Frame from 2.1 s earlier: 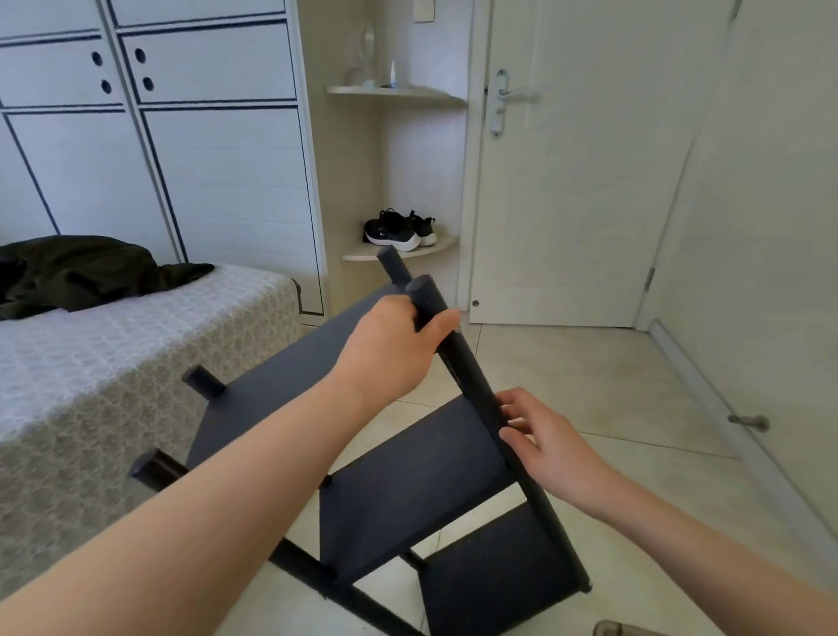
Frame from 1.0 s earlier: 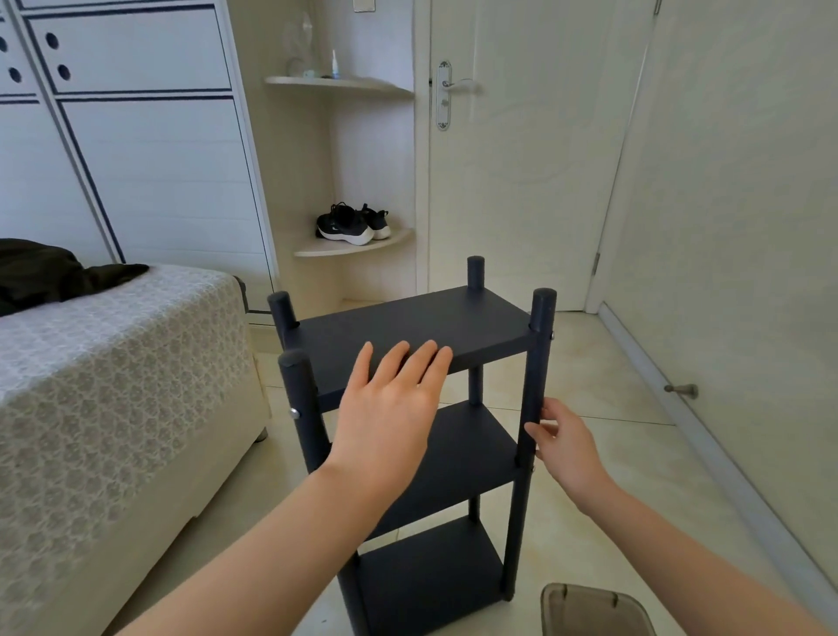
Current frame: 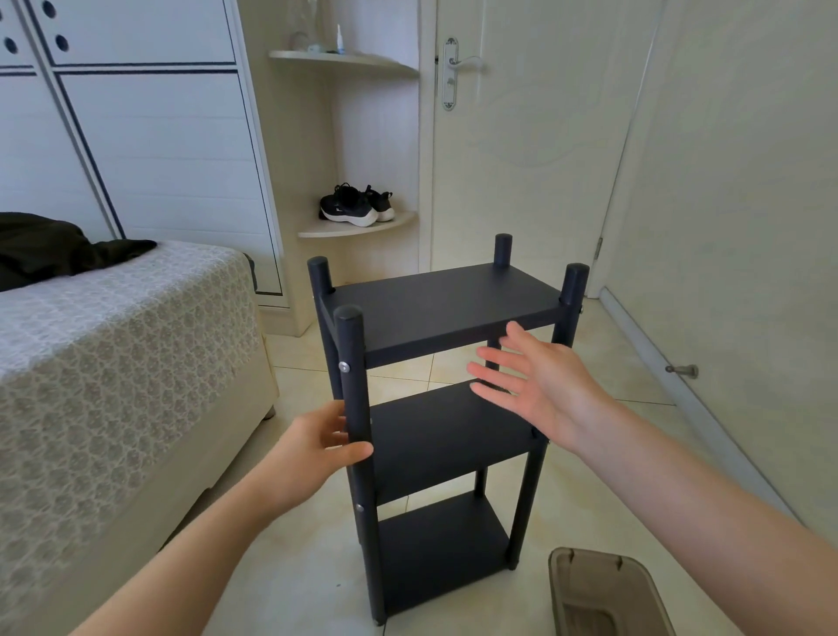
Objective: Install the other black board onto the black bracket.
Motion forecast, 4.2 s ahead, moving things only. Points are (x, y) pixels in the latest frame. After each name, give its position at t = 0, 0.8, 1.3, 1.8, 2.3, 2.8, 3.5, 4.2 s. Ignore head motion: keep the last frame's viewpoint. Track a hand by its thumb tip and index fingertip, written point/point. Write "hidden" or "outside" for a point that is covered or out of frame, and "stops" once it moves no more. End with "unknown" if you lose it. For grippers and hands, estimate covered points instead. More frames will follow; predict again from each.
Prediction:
black three-tier shelf rack: (439, 435) (466, 431) (486, 449) (468, 457) (473, 451) (475, 466) (504, 468) (525, 462)
left hand: (367, 449)/(368, 414) (467, 485)/(460, 468) (507, 513)/(497, 475) (494, 530)/(493, 509) (503, 512)/(505, 501) (518, 438)/(519, 436) (533, 414)/(530, 400) (562, 409)/(561, 398)
right hand: (501, 329)/(494, 338) (518, 315)/(516, 311) (558, 328)/(552, 327) (525, 456)/(498, 421) (498, 460)/(493, 426) (515, 361)/(514, 327) (603, 436)/(599, 426) outside

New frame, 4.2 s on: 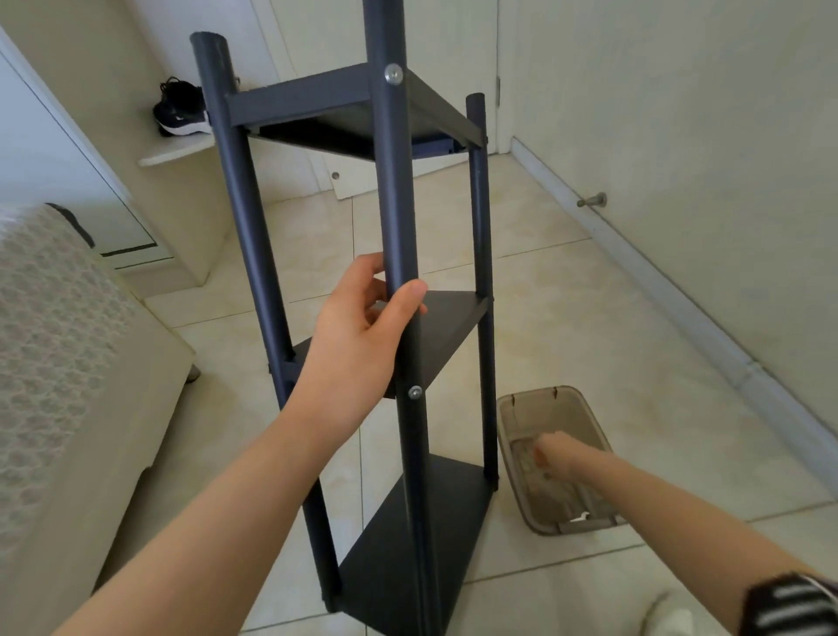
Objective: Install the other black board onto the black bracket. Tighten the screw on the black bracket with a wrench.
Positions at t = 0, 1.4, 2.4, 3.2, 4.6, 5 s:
black three-tier shelf rack: (399, 344) (409, 339) (366, 355) (335, 352) (300, 391) (292, 388)
small silver wrench: (577, 519) hidden (526, 414) (327, 261) (172, 221) (171, 212)
left hand: (417, 272)/(410, 258) (408, 272)/(406, 253) (367, 291)/(350, 261) (320, 299)/(287, 283) (241, 324)/(208, 281) (247, 326)/(214, 289)
right hand: (545, 463)/(543, 466) (554, 504)/(547, 498) (525, 396)/(533, 396) (397, 285)/(382, 273) (261, 250)/(249, 263) (262, 247)/(247, 258)

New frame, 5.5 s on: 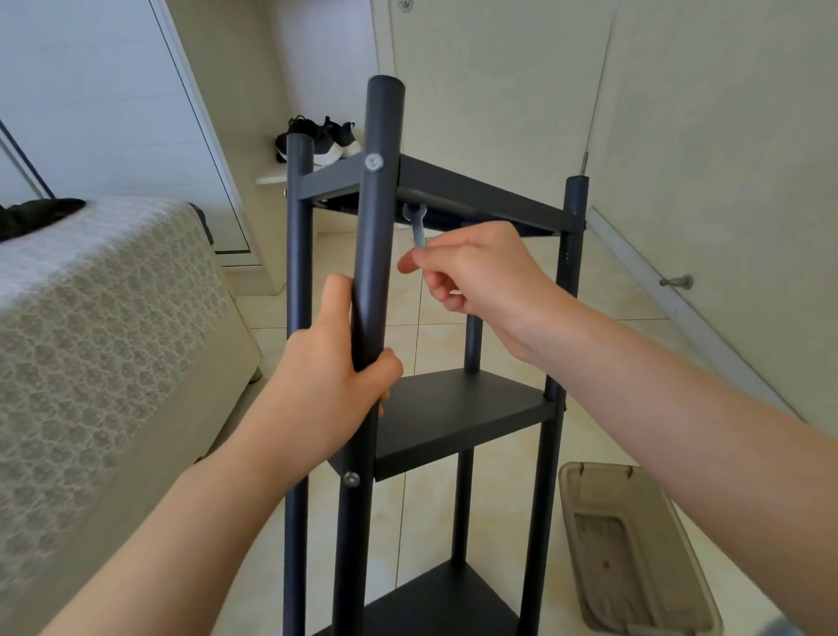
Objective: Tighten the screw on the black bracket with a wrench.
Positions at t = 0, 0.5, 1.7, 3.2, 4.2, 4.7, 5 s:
small silver wrench: (419, 233) (410, 222) (405, 224) (386, 217) (392, 243) (405, 226) (402, 222)
left hand: (394, 348)/(380, 315) (399, 352)/(387, 314) (374, 355)/(357, 326) (377, 347)/(347, 333) (374, 344)/(341, 334) (380, 345)/(352, 330) (377, 346)/(354, 333)
right hand: (415, 261)/(401, 271) (404, 244)/(389, 266) (407, 249)/(384, 262) (382, 227)/(379, 270) (385, 267)/(406, 303) (398, 248)/(410, 272) (395, 240)/(404, 268)

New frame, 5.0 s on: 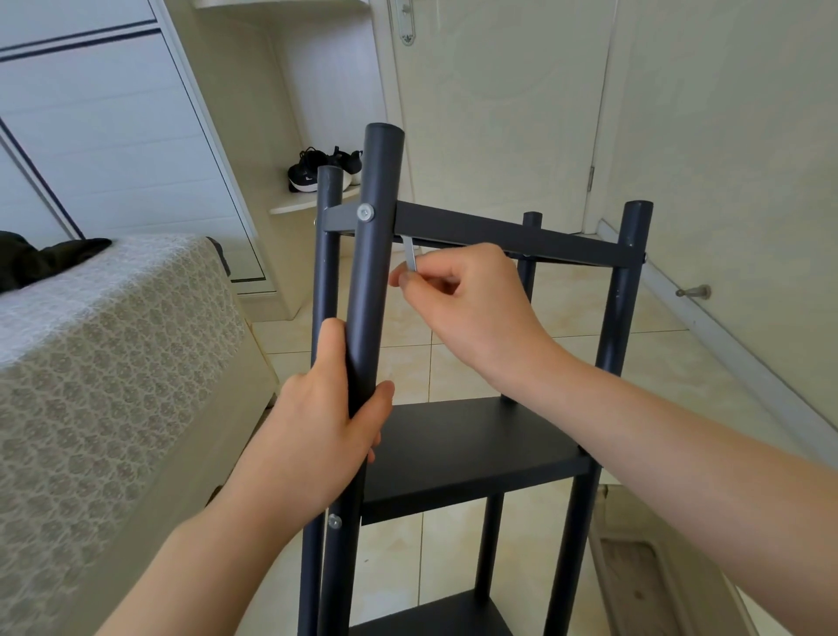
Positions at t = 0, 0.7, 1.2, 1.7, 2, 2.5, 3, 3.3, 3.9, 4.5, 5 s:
black three-tier shelf rack: (452, 449) (443, 451) (435, 448) (443, 448) (450, 449) (455, 451) (445, 450) (438, 453) (449, 452) (440, 444) (416, 443)
small silver wrench: (410, 254) (386, 250) (387, 249) (399, 270) (410, 256) (406, 250) (393, 246) (394, 244) (492, 314) (606, 299) (561, 302)
left hand: (390, 377)/(366, 367) (376, 383)/(353, 370) (375, 383)/(353, 367) (379, 381)/(359, 365) (388, 379)/(371, 360) (385, 381)/(367, 361) (378, 378)/(363, 359) (380, 379)/(363, 364) (383, 368)/(365, 353) (345, 361)/(309, 352) (309, 355)/(271, 331)
right hand: (404, 272)/(414, 298) (379, 258)/(402, 303) (380, 255)/(393, 298) (395, 297)/(389, 328) (402, 278)/(411, 323) (397, 266)/(408, 310) (386, 258)/(387, 298) (384, 256)/(387, 294) (478, 330)/(480, 357) (578, 315)/(574, 322) (536, 320)/(533, 328)

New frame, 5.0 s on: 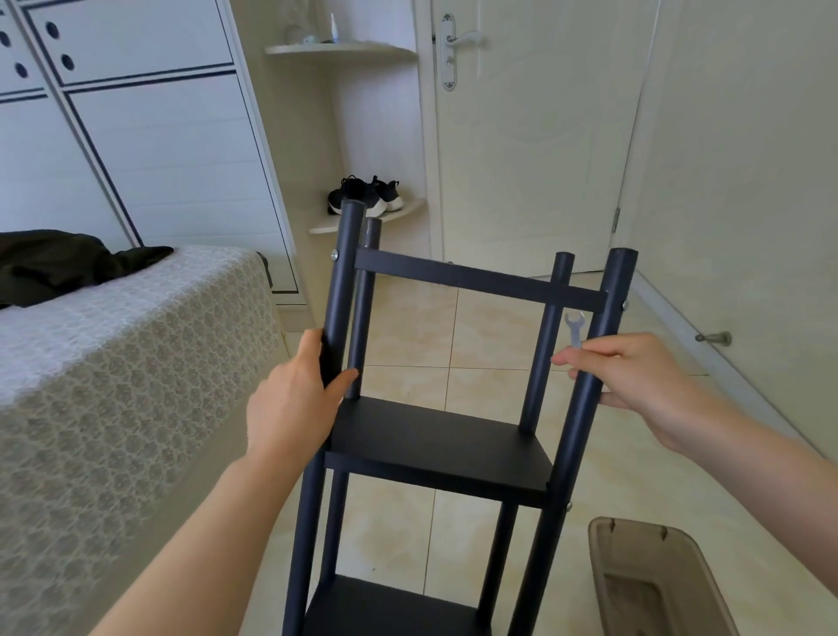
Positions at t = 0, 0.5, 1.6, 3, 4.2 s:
black three-tier shelf rack: (439, 449) (426, 458) (443, 445) (475, 471) (459, 461)
small silver wrench: (575, 336) (536, 332) (489, 288) (458, 273) (460, 303)
left hand: (351, 363)/(321, 340) (326, 378)/(303, 356) (342, 401)/(323, 349) (471, 380)/(473, 353) (427, 359)/(420, 350)
right hand: (552, 350)/(549, 357) (515, 344)/(508, 351) (467, 310)/(449, 314) (436, 295)/(421, 307) (457, 322)/(438, 351)

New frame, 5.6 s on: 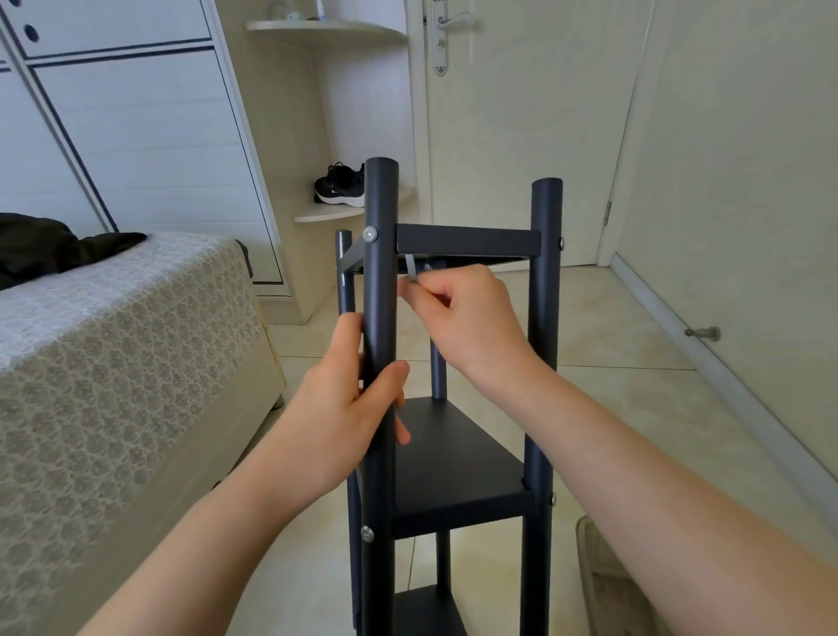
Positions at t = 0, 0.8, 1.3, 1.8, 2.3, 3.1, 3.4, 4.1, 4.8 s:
small silver wrench: (411, 268) (403, 263) (426, 284) (436, 268) (416, 264) (409, 266) (420, 286) (423, 275) (431, 267)
left hand: (399, 357)/(391, 346) (392, 355)/(386, 342) (405, 356)/(399, 339) (418, 359)/(414, 327) (407, 360)/(402, 335) (404, 363)/(400, 335) (410, 362)/(406, 332) (417, 364)/(415, 331) (415, 364)/(413, 328)
right hand: (399, 278)/(427, 324) (398, 260)/(401, 303) (417, 311)/(412, 333) (423, 287)/(447, 319) (400, 273)/(436, 318) (400, 269)/(416, 316) (412, 310)/(408, 339) (418, 291)/(433, 323) (416, 275)/(423, 321)

